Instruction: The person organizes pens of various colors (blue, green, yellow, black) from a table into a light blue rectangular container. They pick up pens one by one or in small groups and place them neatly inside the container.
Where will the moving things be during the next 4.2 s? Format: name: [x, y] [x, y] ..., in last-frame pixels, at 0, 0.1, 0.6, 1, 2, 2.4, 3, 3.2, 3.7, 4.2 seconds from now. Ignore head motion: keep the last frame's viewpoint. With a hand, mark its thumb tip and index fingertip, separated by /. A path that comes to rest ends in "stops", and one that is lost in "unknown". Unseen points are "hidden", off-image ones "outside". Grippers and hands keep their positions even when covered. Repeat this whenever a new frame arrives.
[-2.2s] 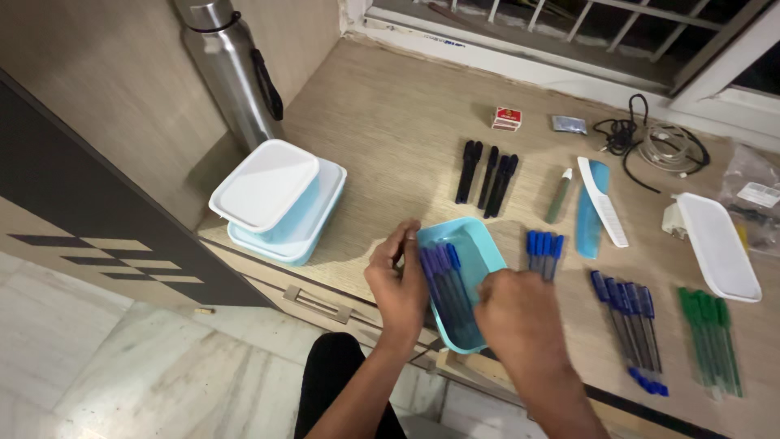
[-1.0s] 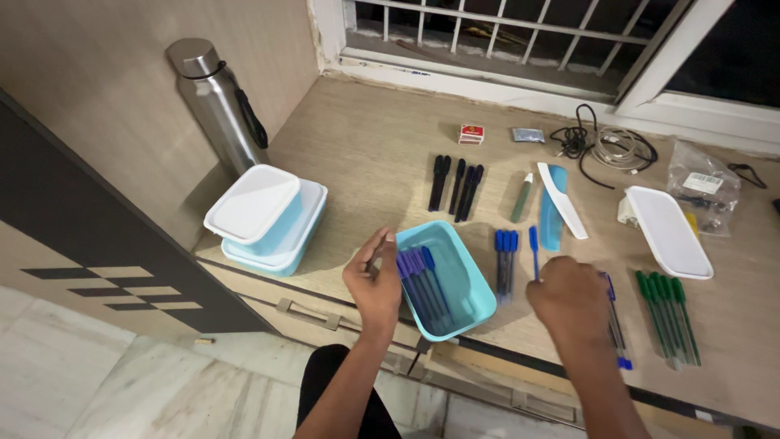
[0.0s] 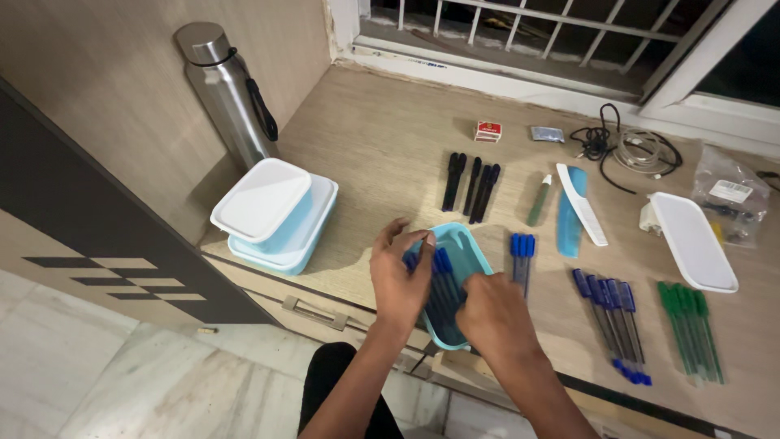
blue-capped pen: [528, 265] [528, 265] [528, 265] [528, 265] [526, 262] [518, 247] [460, 272] [457, 275] [455, 280] [450, 282]
left hand: [429, 240]/[426, 232] [431, 242]/[428, 232] [431, 244]/[428, 232] [433, 242]/[433, 232] [452, 244]/[456, 236] [434, 244]/[441, 230] [427, 258]/[444, 242] [430, 258]/[445, 244] [429, 248]/[442, 243] [430, 250]/[442, 245]
right hand: [474, 303]/[471, 301] [471, 300]/[470, 303] [469, 303]/[469, 303] [502, 276]/[499, 269] [526, 286]/[530, 278] [517, 275]/[519, 264] [475, 302]/[479, 294] [475, 300]/[478, 295] [472, 304]/[471, 306] [476, 298]/[465, 285]

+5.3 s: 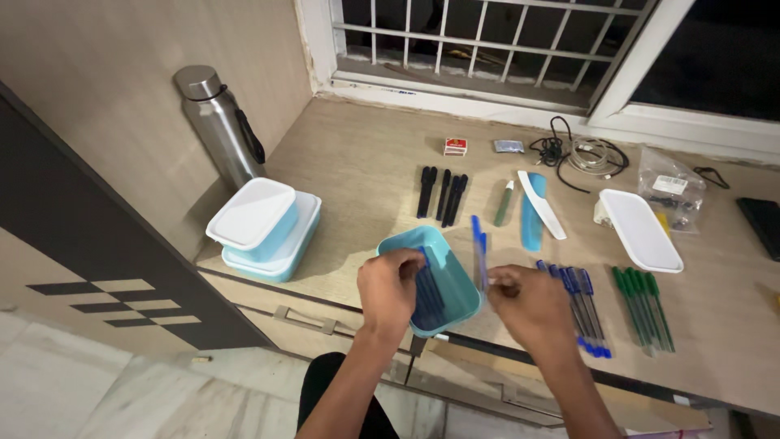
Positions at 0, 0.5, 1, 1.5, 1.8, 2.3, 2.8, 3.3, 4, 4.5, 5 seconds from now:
blue-capped pen: [480, 254] [435, 277] [432, 280] [431, 279] [430, 281] [440, 280] [440, 280] [440, 280] hidden hidden hidden
blue-capped pen: [484, 263] [484, 263] [484, 263] [484, 263] [484, 263] [484, 263] [483, 268] [470, 257] [431, 279] stops
left hand: [416, 260]/[422, 256] [412, 253]/[415, 244] [412, 249]/[412, 246] [411, 248]/[414, 244] [409, 249]/[414, 246] [412, 253]/[419, 250] [406, 257]/[405, 251] [416, 255]/[417, 251] [414, 258]/[416, 256] [410, 269]/[419, 262] [400, 260]/[409, 252]
right hand: [492, 290]/[491, 273] [451, 304]/[458, 307] [457, 311]/[459, 311] [453, 314]/[457, 309] [455, 308]/[456, 308] [482, 259]/[480, 247] [484, 289]/[495, 289] [482, 282]/[482, 285] [452, 299]/[457, 299] [451, 305]/[454, 301] [450, 303]/[449, 306]

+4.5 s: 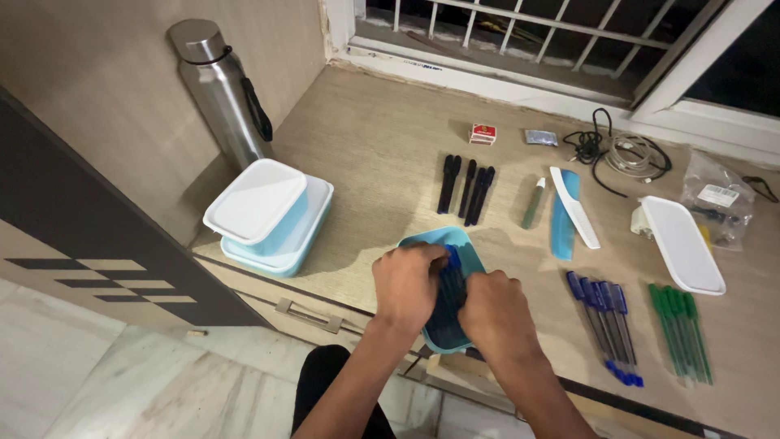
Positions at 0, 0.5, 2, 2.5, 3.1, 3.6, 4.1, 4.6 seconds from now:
clear pen with dark blue cap: [590, 318] [590, 318] [590, 318] [590, 318] [605, 320] [606, 308] [534, 280] [481, 305]
open light blue rectangular container: [448, 289] [451, 290] [513, 298] [514, 305] stops
left hand: [435, 263]/[445, 257] [426, 254]/[437, 246] [513, 266]/[524, 260] [579, 281]/[589, 280] [576, 269]/[582, 269] [583, 258]/[587, 259] [526, 243]/[522, 236] [472, 259]/[471, 256]
right hand: [474, 303]/[477, 298] [474, 301]/[472, 303] [568, 305]/[558, 293] [635, 346]/[632, 338] [619, 342]/[625, 351] [628, 329]/[631, 336] [573, 315]/[570, 316] [512, 324]/[507, 326]

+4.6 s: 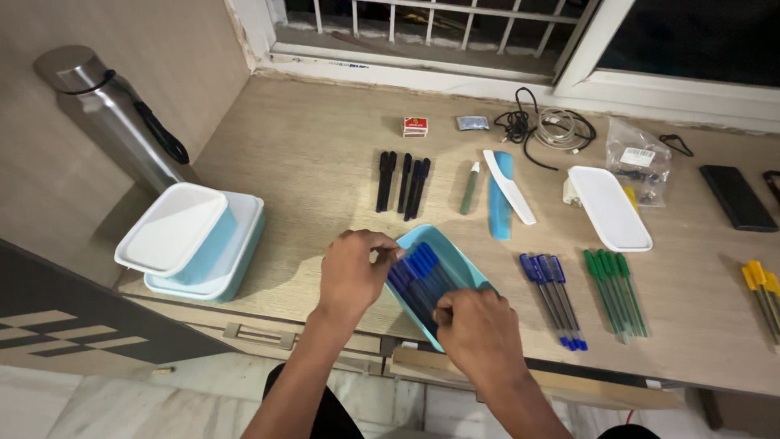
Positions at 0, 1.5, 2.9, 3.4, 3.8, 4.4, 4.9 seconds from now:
clear pen with dark blue cap: [416, 296] [426, 322] hidden hidden hidden hidden hidden
clear pen with dark blue cap: [545, 300] [545, 300] [545, 300] [559, 303] [554, 302] [467, 285] [416, 288]
left hand: [396, 253]/[396, 249] [395, 288]/[400, 290] [522, 267]/[527, 263] [519, 263]/[523, 258] [534, 255]/[528, 249] [435, 241]/[427, 237] [398, 256]/[398, 244]
right hand: [442, 311]/[439, 313] [440, 320]/[437, 319] [580, 331]/[575, 327] [569, 330]/[571, 335] [563, 329]/[567, 336] [489, 316]/[495, 321] [443, 312]/[443, 312]

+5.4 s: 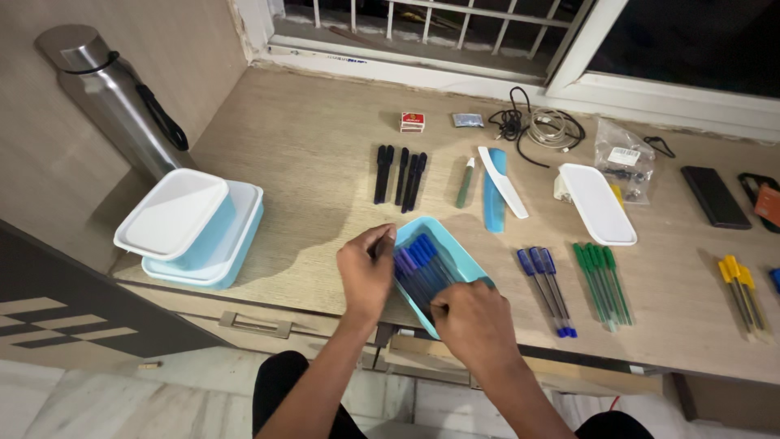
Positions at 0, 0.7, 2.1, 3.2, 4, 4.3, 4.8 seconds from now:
clear pen with dark blue cap: [542, 293] [542, 293] [468, 280] [444, 288] hidden hidden hidden
left hand: [391, 233]/[391, 225] [419, 233]/[416, 227] [412, 229]/[409, 216] stops
right hand: [439, 307]/[435, 311] [570, 294]/[568, 284] [477, 297]/[481, 293] [457, 303]/[459, 310] [495, 289]/[490, 284] [561, 285]/[558, 278] [554, 299]/[562, 296]

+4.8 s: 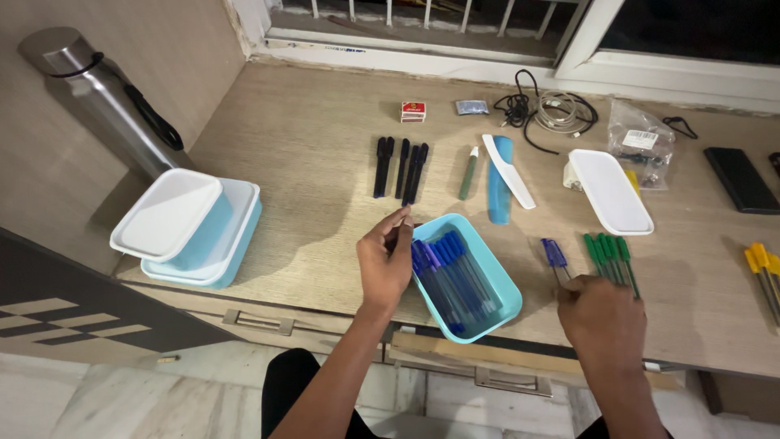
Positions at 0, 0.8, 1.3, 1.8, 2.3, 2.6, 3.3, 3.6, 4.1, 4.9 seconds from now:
clear pen with dark blue cap: [559, 278] [487, 268] [445, 284] [439, 285] [441, 286] [444, 286] hidden hidden hidden hidden
clear pen with dark blue cap: [567, 271] [567, 271] [567, 271] [567, 271] [567, 271] [567, 271] [569, 283] [567, 279] [463, 279] [430, 289]
right hand: [561, 291]/[570, 288] [500, 283]/[499, 275] [459, 291]/[458, 287] [461, 293]/[450, 289] [458, 293]/[452, 289] [468, 284]/[465, 278] [581, 286]/[581, 274] [578, 283]/[572, 273] [476, 284]/[478, 269] [458, 282]/[449, 273]

